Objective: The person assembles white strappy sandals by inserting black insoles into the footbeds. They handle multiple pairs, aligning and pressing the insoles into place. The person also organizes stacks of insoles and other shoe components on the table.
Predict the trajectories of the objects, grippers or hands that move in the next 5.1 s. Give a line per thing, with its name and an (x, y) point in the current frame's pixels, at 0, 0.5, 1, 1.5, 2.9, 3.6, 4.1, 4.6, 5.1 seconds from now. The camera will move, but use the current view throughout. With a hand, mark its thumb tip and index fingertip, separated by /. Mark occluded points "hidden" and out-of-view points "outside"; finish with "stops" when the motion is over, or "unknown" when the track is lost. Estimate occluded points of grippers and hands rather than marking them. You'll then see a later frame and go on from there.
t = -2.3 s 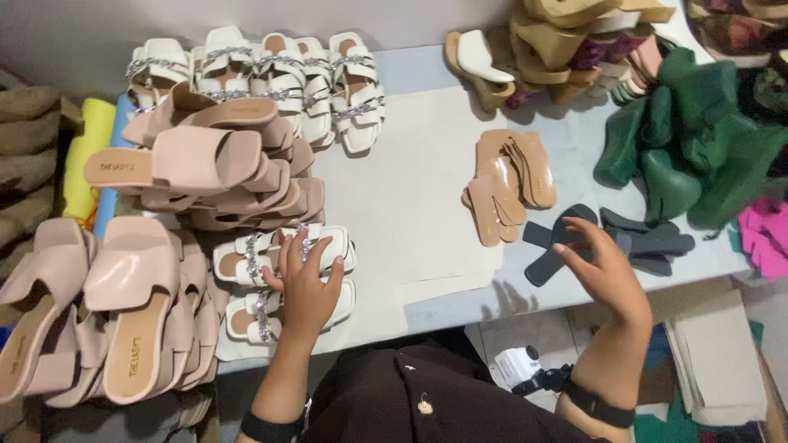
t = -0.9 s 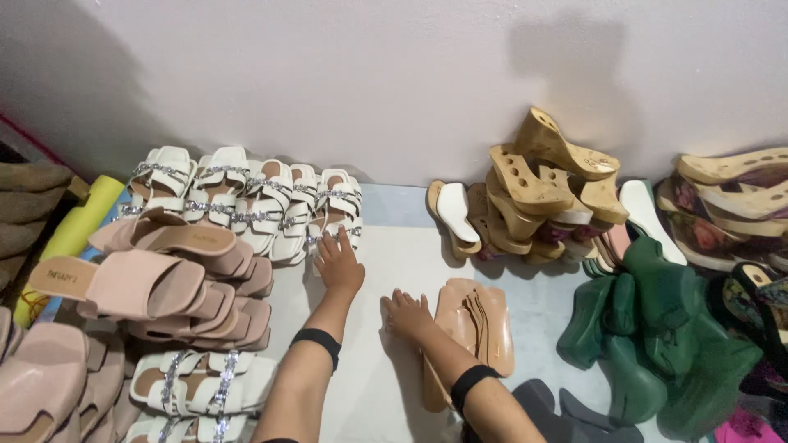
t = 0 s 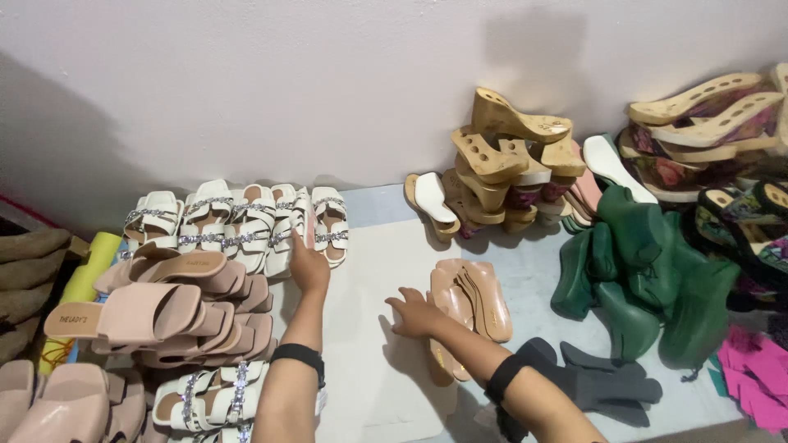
white rhinestone strappy sandal: (304, 219) (417, 272) (482, 414) outside (405, 391) (394, 381) (396, 377) (396, 377) (408, 372)
white rhinestone strappy sandal: (304, 231) (396, 299) outside outside (365, 410) (351, 396) stops
left hand: (311, 252)/(293, 230) (368, 366)/(369, 333) outside outside (347, 366)/(312, 344) (383, 422)/(357, 372) (378, 424)/(353, 377) stops
right hand: (396, 329)/(388, 298) (467, 329)/(467, 287) (526, 386)/(492, 368) outside (412, 339)/(414, 320) (420, 425)/(395, 382) (416, 415)/(418, 363) (417, 417)/(427, 364) (421, 416)/(440, 369)

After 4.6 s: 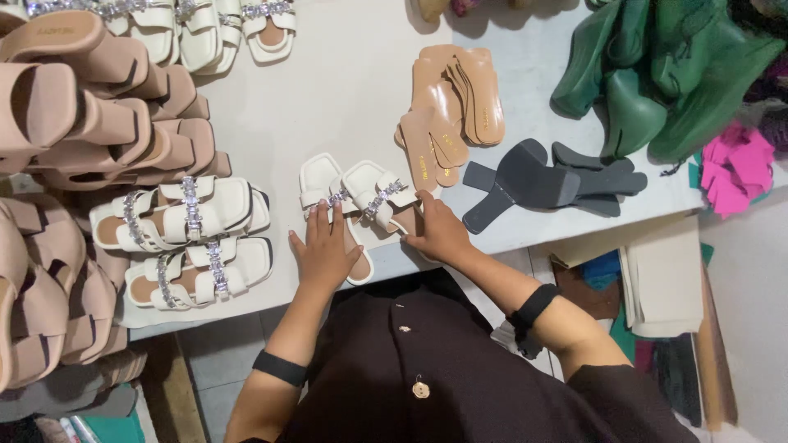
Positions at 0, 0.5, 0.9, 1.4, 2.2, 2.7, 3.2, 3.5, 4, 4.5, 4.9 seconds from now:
white rhinestone strappy sandal: (385, 204) (398, 200) (401, 215) (397, 218) (404, 221) (405, 227) (388, 205) (413, 222) (403, 231) (405, 227) (410, 254)
black sole piece: (505, 186) (505, 186) (505, 186) (490, 189) (554, 160) (491, 197) (448, 202) (437, 219) (433, 218) (428, 216) (428, 223)
left hand: (361, 250)/(338, 204) (364, 250)/(342, 202) (371, 244)/(344, 203) (408, 248)/(389, 213) (437, 241)/(419, 232) (428, 218)/(415, 225) (406, 233)/(389, 225) (409, 258)/(392, 242) (415, 270)/(357, 232) (444, 276)/(394, 211) (452, 304)/(385, 221)
right hand: (406, 241)/(419, 192) (411, 240)/(432, 197) (513, 198)/(546, 189) (496, 206)/(508, 215) (588, 178)/(573, 153) (516, 227)/(504, 183) (459, 233)/(450, 198) (435, 243)/(425, 222) (424, 263)/(410, 224) (449, 263)/(426, 213) (457, 269)/(437, 234)

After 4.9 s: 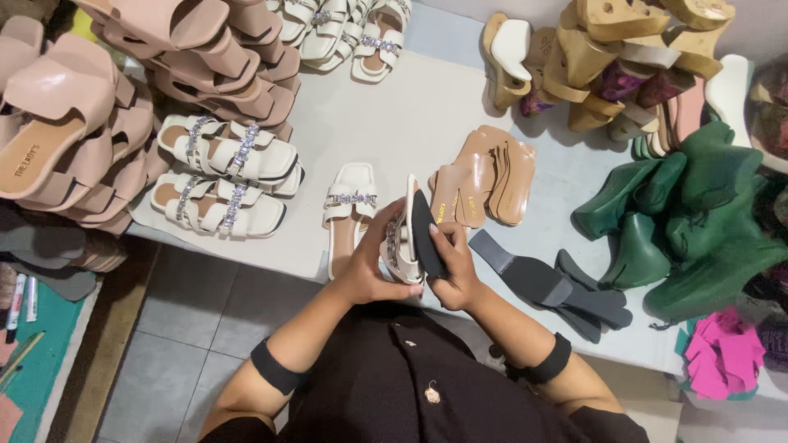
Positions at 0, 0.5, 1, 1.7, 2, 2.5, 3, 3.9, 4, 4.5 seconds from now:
white rhinestone strappy sandal: (400, 237) (367, 250) (382, 255) (381, 218) (385, 215) (418, 246) (431, 242) (457, 248) (461, 234) (443, 230)
black sole piece: (426, 236) (386, 252) (398, 254) (390, 214) (396, 211) hidden hidden hidden hidden hidden
left hand: (418, 291)/(393, 196) (383, 287)/(385, 205) (403, 253)/(394, 211) (377, 172)/(363, 160) (388, 170)/(368, 155) (417, 184)/(430, 167) (437, 163)/(422, 193) (469, 223)/(444, 223) (483, 215)/(466, 183) (429, 239)/(457, 181)
right hand: (434, 274)/(430, 227) (409, 293)/(399, 243) (412, 289)/(402, 239) (401, 263)/(393, 212) (380, 270)/(379, 233) (432, 312)/(405, 281) (423, 294)/(416, 273) (435, 266)/(435, 233) (438, 269)/(435, 251) (432, 259)/(445, 230)

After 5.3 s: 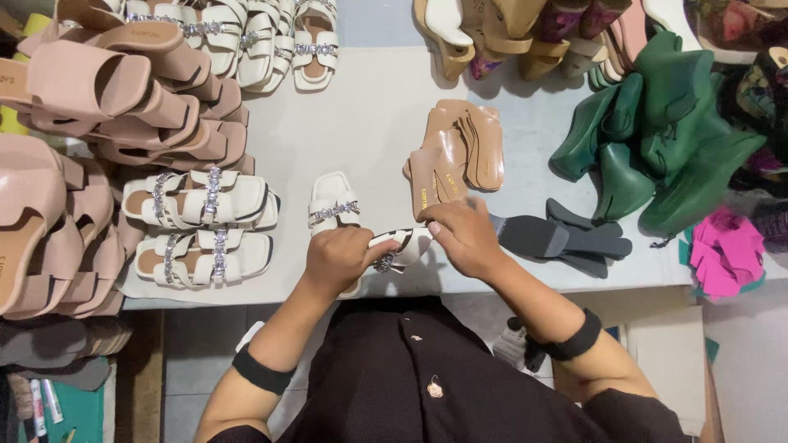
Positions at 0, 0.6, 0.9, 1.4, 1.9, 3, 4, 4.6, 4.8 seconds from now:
white rhinestone strappy sandal: (400, 244) (399, 241) (390, 231) (378, 246) (377, 241) (372, 243) (382, 224) (348, 252) (352, 248)
left hand: (397, 246)/(363, 251) (400, 243)/(370, 252) (377, 236)/(360, 244) (375, 241)/(367, 238) (359, 235)/(342, 238) (352, 211)/(342, 218) (363, 202)/(349, 217) (323, 259)/(314, 261) (304, 217)/(306, 210)
right hand: (425, 243)/(416, 228) (408, 213)/(419, 223) (374, 213)/(384, 220) (399, 219)/(417, 217) (424, 195)/(438, 207) (410, 244)/(417, 220) (395, 221)/(415, 210) (392, 266)/(376, 244) (409, 233)/(407, 214)

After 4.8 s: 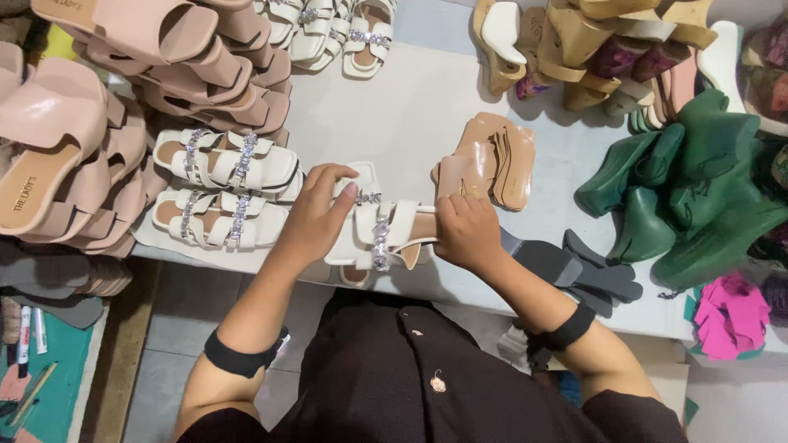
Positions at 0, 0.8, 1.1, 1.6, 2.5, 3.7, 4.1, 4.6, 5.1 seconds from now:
white rhinestone strappy sandal: (394, 234) (358, 265) (330, 270) (255, 213) (201, 207) (209, 208) stops
black sole piece: (532, 260) (532, 260) (532, 260) (532, 260) (532, 260) (532, 260) (532, 260) (532, 260) (545, 250)
left hand: (354, 193)/(352, 188) (318, 237)/(310, 255) (278, 251)/(275, 256) (191, 224)/(179, 213) (203, 207)/(184, 184) (296, 208)/(295, 186) (397, 227)/(403, 212) (456, 249)/(461, 235) (487, 257)/(491, 236)
right hand: (438, 232)/(441, 213) (389, 273)/(414, 249) (365, 276)/(381, 258) (298, 216)/(296, 216) (237, 218)/(247, 215) (396, 231)/(386, 209) (552, 280)/(576, 250) (551, 284)/(550, 258) (581, 278)/(580, 260)

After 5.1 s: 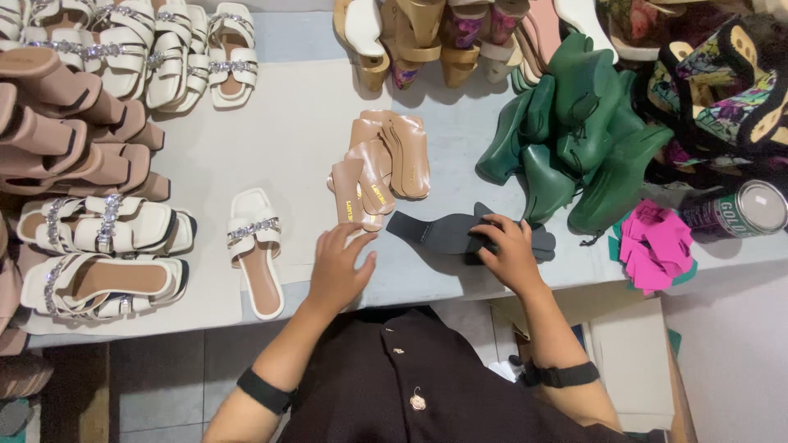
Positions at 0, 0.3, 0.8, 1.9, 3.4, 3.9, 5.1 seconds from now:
white rhinestone strappy sandal: (256, 252) (256, 252) (256, 252) (256, 252) (258, 249) (268, 233) (245, 234)
black sole piece: (441, 233) (450, 232) (415, 198) (296, 250) (307, 211) (322, 208) (295, 187)
left hand: (372, 257)/(370, 236) (448, 267)/(451, 214) (401, 197)/(398, 211) (260, 260)/(269, 252) (262, 246)/(246, 216) (254, 237)/(244, 217) (241, 240)/(224, 232)
right hand: (482, 251)/(475, 233) (479, 249)/(469, 231) (481, 236)/(496, 217) (310, 251)/(312, 241) (325, 203)/(327, 202) (330, 205)/(330, 198) (306, 178)/(315, 171)

